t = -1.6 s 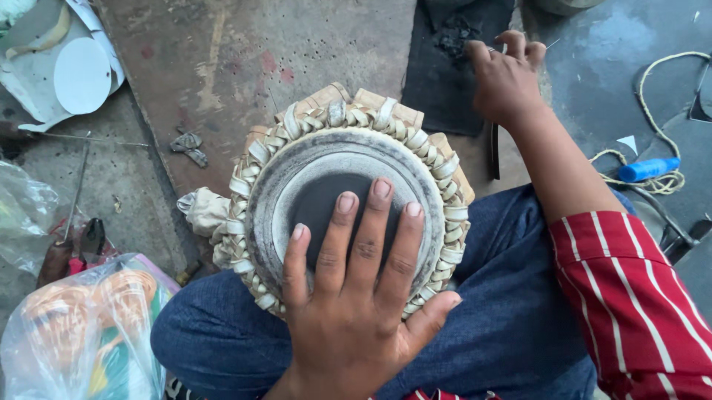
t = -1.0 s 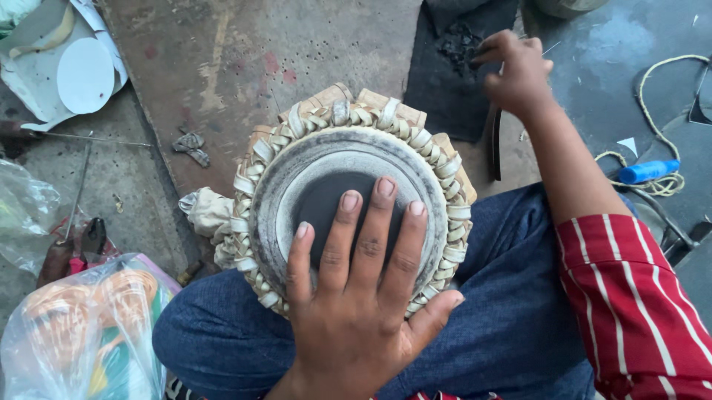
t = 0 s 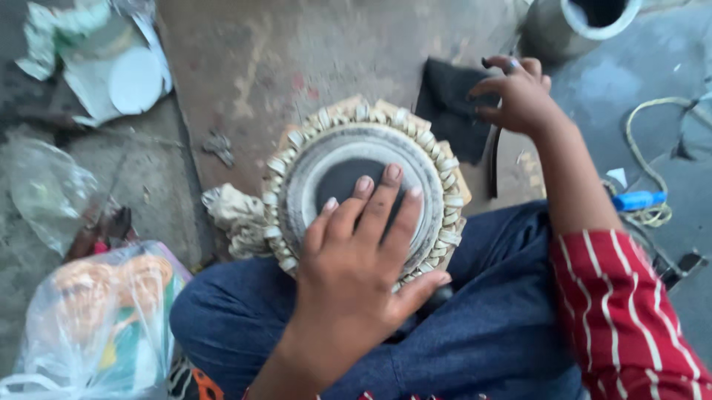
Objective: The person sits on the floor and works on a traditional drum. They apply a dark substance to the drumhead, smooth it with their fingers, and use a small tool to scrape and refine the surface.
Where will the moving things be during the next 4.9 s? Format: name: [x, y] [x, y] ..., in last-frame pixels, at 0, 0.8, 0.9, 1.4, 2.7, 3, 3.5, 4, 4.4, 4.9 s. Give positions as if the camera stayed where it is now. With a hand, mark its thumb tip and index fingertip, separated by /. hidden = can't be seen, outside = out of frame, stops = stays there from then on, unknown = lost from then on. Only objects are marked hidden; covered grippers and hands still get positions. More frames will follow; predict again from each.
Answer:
tabla drum: [363, 198] [383, 210] [382, 212] [382, 215] [376, 221] [373, 221] [371, 221] stops
black cloth sheet with paste: [456, 106] [434, 94] stops
left hand: [445, 274]/[413, 194] [372, 153]/[378, 110] [370, 151]/[378, 108] [370, 150]/[373, 108] [367, 165]/[373, 118] [362, 166]/[372, 122] [359, 158]/[364, 119] [361, 163]/[366, 120] [349, 157]/[361, 123] [344, 158]/[361, 123]
right hand: [485, 113]/[477, 93] [442, 296]/[437, 224] [437, 301]/[429, 232] [417, 313]/[422, 223] [394, 372]/[414, 251] [392, 351]/[412, 251] [363, 386]/[401, 255] [359, 394]/[400, 254] [357, 399]/[394, 259] [372, 368]/[413, 250]

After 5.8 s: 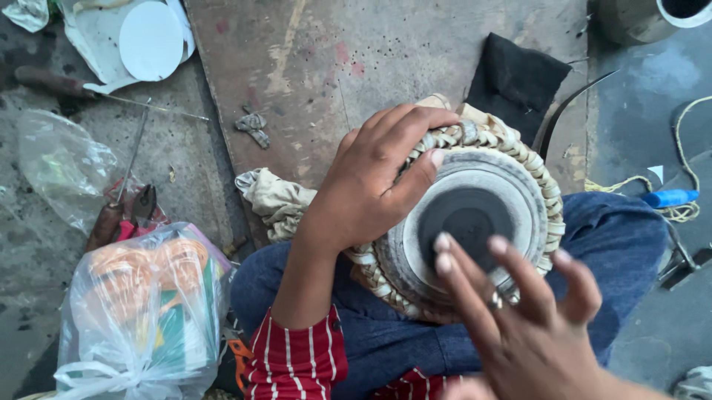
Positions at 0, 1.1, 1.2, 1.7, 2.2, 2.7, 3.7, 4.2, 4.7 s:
left hand: [438, 154]/[452, 116] [437, 153]/[448, 114] [436, 154]/[449, 116] [434, 151]/[447, 113] [434, 151]/[449, 116] [433, 155]/[449, 118] [436, 155]/[449, 117] [436, 156]/[449, 117] [440, 153]/[388, 156]
right hand: [443, 358]/[462, 257] [456, 335]/[463, 249] [431, 368]/[464, 247] [431, 375]/[464, 244] [438, 378]/[463, 248] [440, 381]/[458, 255] [440, 363]/[478, 238] [439, 357]/[482, 236] [554, 283]/[605, 162]

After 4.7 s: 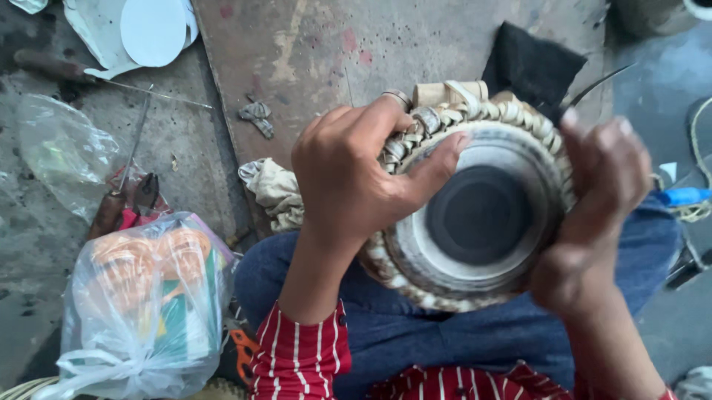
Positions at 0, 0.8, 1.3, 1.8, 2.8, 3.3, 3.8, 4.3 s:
tabla drum: [469, 207] [421, 157] [409, 101] [405, 76] [467, 209] [472, 214] stops
left hand: [455, 141]/[400, 144] [369, 44]/[364, 47] outside unknown
right hand: [569, 276]/[626, 154] [485, 121]/[603, 66] [458, 24]/outside outside [532, 225]/[619, 145] [483, 336]/[485, 249] [483, 343]/[508, 229] [452, 356]/[485, 230]

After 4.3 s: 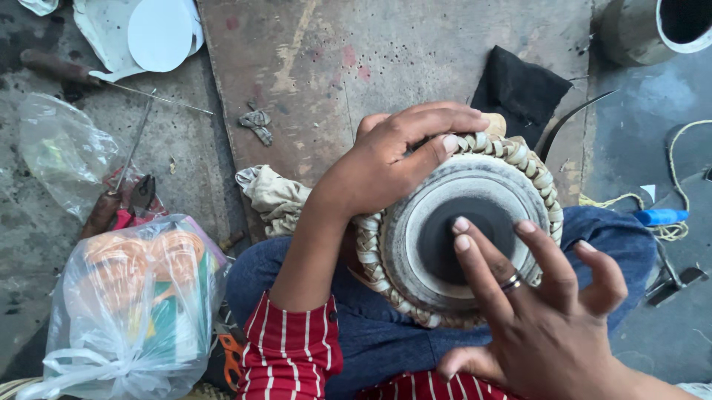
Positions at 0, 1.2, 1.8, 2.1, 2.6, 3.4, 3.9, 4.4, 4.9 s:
tabla drum: [458, 229] [456, 228] [454, 226] [455, 227] [453, 228] [432, 223] [430, 225] [426, 222] [441, 222]
black cloth sheet with paste: [520, 93] [520, 93] [520, 93] [520, 93] [520, 93] [504, 104] [522, 87] [529, 71] [529, 71]
left hand: [447, 146]/[478, 123] [442, 144]/[476, 120] [439, 144]/[472, 122] [441, 146]/[471, 124] [434, 143]/[465, 118] [379, 116]/[372, 115] [359, 112]/[360, 93] [403, 144]/[407, 113] [396, 147]/[385, 107]
right hand: [435, 366]/[470, 245] [430, 366]/[461, 249] [429, 382]/[452, 257] [434, 355]/[478, 243] [459, 341]/[493, 229] [494, 100]/[512, 87] [576, 53]/[584, 33] [521, 117]/[550, 68] [510, 127]/[528, 83]

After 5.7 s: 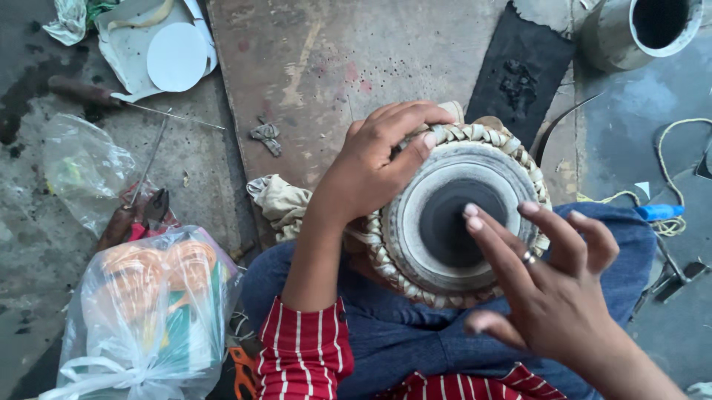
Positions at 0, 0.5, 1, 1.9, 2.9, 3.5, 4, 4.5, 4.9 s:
right hand: [469, 321]/[484, 222] [445, 348]/[475, 231] [438, 351]/[466, 240] [441, 346]/[470, 240] [452, 337]/[485, 233] [460, 325]/[482, 237] [457, 327]/[484, 242] [456, 325]/[485, 237] [444, 344]/[473, 237]

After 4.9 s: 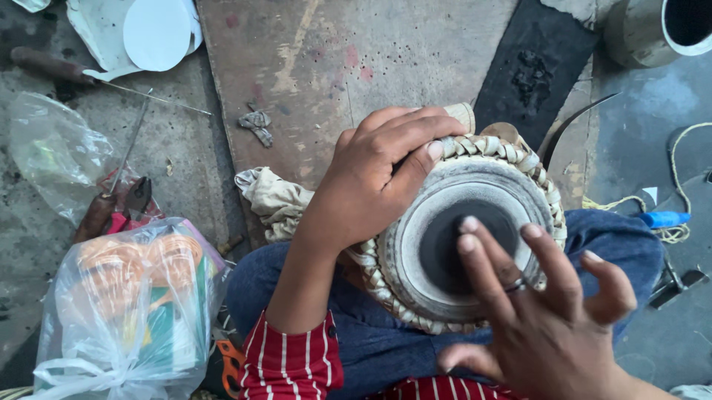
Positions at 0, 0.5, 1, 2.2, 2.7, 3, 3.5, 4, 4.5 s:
left hand: [436, 150]/[457, 125] [438, 149]/[459, 123] [436, 148]/[458, 124] [399, 155]/[404, 133] [444, 157]/[458, 123] [423, 135]/[449, 114] stops
right hand: [436, 367]/[474, 252] [431, 366]/[470, 252] [436, 383]/[461, 265] [548, 279]/[601, 192] [494, 321]/[517, 231] [444, 365]/[460, 257] [463, 318]/[477, 256] [462, 310]/[475, 256] [442, 345]/[485, 241]

